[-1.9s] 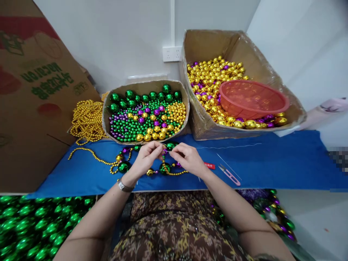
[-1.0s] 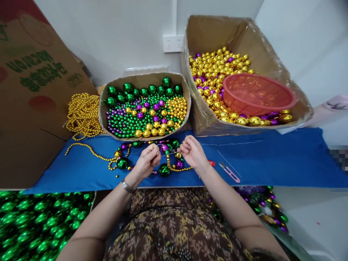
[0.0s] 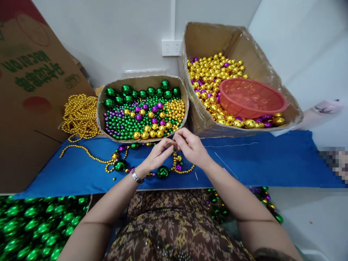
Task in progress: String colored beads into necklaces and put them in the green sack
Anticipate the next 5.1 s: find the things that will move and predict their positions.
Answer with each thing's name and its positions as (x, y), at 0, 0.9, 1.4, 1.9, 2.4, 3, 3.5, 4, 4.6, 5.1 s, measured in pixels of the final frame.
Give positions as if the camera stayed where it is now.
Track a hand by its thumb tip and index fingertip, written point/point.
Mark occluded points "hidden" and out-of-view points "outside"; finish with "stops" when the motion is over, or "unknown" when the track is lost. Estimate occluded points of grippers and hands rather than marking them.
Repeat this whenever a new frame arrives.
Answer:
pink thread snips: (226, 172) (225, 170) (204, 158) (179, 154) (186, 150) (215, 156) stops
red lighter: (208, 164) (208, 164) (208, 164) hidden hidden (203, 162) (189, 148) (180, 146) (182, 147) (189, 153)
left hand: (173, 148)/(175, 146) (172, 153)/(175, 146) (173, 156)/(176, 144) (172, 157)/(176, 144) (172, 156)/(175, 143) (168, 152)/(166, 133) (173, 156)/(173, 137) (174, 156)/(174, 138) (175, 156)/(176, 138) (178, 154)/(176, 147)
right hand: (175, 135)/(175, 140) (222, 166)/(224, 165) (203, 153)/(197, 153) (177, 154)/(176, 156) (185, 150)/(183, 152) (202, 164)/(202, 158) (187, 150)/(185, 151) (177, 144)/(181, 153) (178, 146)/(180, 150) (181, 154)/(181, 153)

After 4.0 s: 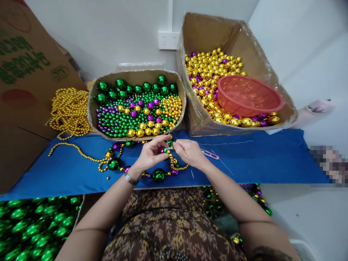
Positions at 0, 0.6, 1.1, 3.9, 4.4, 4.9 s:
green, purple and gold bead necklace: (154, 159) (155, 160) (155, 160) outside outside hidden
red lighter: (176, 145) (178, 146) (185, 152) (205, 165) stops
left hand: (170, 155)/(170, 137) (171, 155)/(172, 137) (174, 153)/(172, 145) unknown
right hand: (173, 143)/(177, 152) (174, 145)/(177, 149) (177, 153)/(177, 152) unknown

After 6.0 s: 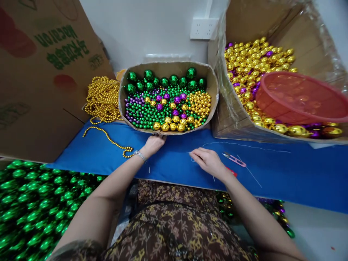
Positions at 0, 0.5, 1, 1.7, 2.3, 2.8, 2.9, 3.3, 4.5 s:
strand of small gold beads: (113, 142) (113, 142) (119, 145) stops
long white thread: (239, 145) (237, 144) (230, 143) (230, 143) (229, 144) (230, 147) (230, 147) (229, 147) (230, 150)
left hand: (161, 139)/(165, 136) (168, 142)/(168, 144) (175, 151)/(175, 155) (174, 153)/(168, 141) (174, 156)/(173, 154) (178, 156)/(177, 155) (178, 156)/(175, 158) (176, 155)/(174, 157) (176, 156)/(174, 160)
right hand: (191, 153)/(191, 158) (193, 151)/(191, 153) (176, 165)/(179, 165) (181, 164)/(179, 159) (181, 158)/(178, 161) (178, 159)/(172, 151) (176, 160)/(172, 154) (180, 158)/(178, 158) (178, 154)/(175, 149)

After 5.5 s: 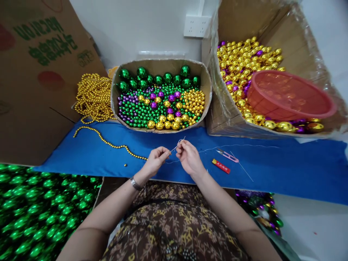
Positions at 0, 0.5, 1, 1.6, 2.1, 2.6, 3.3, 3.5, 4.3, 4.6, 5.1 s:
strand of small gold beads: (112, 146) (111, 146) (112, 142) (153, 165) (152, 168) (150, 168) (150, 168) (149, 167) (145, 125) (146, 99) (152, 91)
long white thread: (224, 146) (225, 146) (227, 147) (217, 145) (215, 145) (219, 146) (219, 146) (218, 145) (234, 145) (233, 146) (237, 145)
left hand: (172, 150)/(170, 154) (173, 151)/(172, 155) (170, 152)/(169, 147) (155, 167)/(156, 166) (153, 169)/(153, 168) (143, 167)/(144, 167) (142, 167)/(143, 170) (143, 167)/(142, 169) (128, 115)/(128, 115) (134, 88)/(131, 85) (140, 75)/(137, 76)
right hand: (180, 142)/(180, 144) (190, 134)/(190, 137) (174, 153)/(167, 149) (210, 160)/(209, 162) (210, 169)/(211, 170) (210, 170)/(211, 171) (210, 170)/(211, 171) (210, 169)/(211, 171) (196, 149)/(195, 151) (178, 146)/(177, 149) (174, 145)/(174, 147)

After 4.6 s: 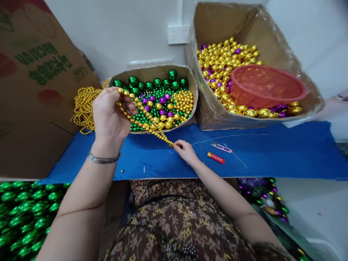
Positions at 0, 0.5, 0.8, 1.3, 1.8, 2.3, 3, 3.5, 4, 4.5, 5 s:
strand of small gold beads: (136, 103) (140, 95) (148, 91) (147, 100) (146, 109) (150, 111) (156, 119) (165, 152) (130, 149) (121, 156) (112, 163)
long white thread: (223, 137) (226, 136) (227, 136) (229, 136) (230, 136) (231, 137) (232, 136) (229, 135) (214, 137) (189, 138) (186, 143)
left hand: (122, 94)/(119, 92) (125, 83)/(123, 84) (125, 75)/(129, 77) (127, 75)/(127, 78) (122, 67)/(122, 71) (119, 64)/(125, 64) (136, 114)/(137, 114) (162, 147)/(162, 150) (149, 150)/(149, 151) (135, 142)/(132, 143) (146, 146)/(144, 146)
right hand: (173, 144)/(173, 147) (169, 143)/(169, 145) (170, 142)/(170, 146) (175, 143)/(175, 146) (175, 145)/(174, 146) (175, 146)/(175, 148) (211, 134)/(208, 135) (194, 146)/(190, 140) (192, 146)/(188, 146) (241, 137)/(237, 131) (232, 151)/(231, 151)

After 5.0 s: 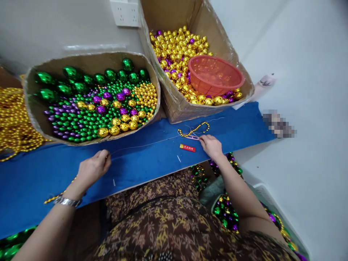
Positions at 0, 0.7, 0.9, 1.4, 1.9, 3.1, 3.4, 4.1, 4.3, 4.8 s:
pink thread snips: (193, 137) (192, 138) (195, 143) (163, 144) (159, 148) (179, 141) (176, 142) (202, 99) (191, 130) (174, 145)
strand of small gold beads: (60, 194) (64, 191) (64, 192) (51, 200) (48, 202) (53, 194) (63, 175) (73, 165) stops
long white thread: (158, 142) (158, 142) (159, 143) (151, 145) (149, 145) (163, 142) (165, 138) (172, 127) (171, 138) (164, 146)
left hand: (110, 157)/(108, 157) (110, 159)/(108, 159) (110, 159)/(109, 159) (103, 159)/(103, 160) (102, 159)/(102, 159) (77, 154)/(74, 162) (100, 155)/(98, 157) (165, 134)/(168, 136) (159, 143)/(158, 145) (158, 146)/(158, 148)
right hand: (199, 140)/(199, 140) (194, 140)/(192, 138) (200, 142)/(196, 140) (164, 146)/(166, 142) (161, 150)/(164, 146) (185, 139)/(181, 138) (180, 139)/(177, 139) (182, 107)/(181, 110) (187, 130)/(187, 130) (171, 149)/(172, 143)

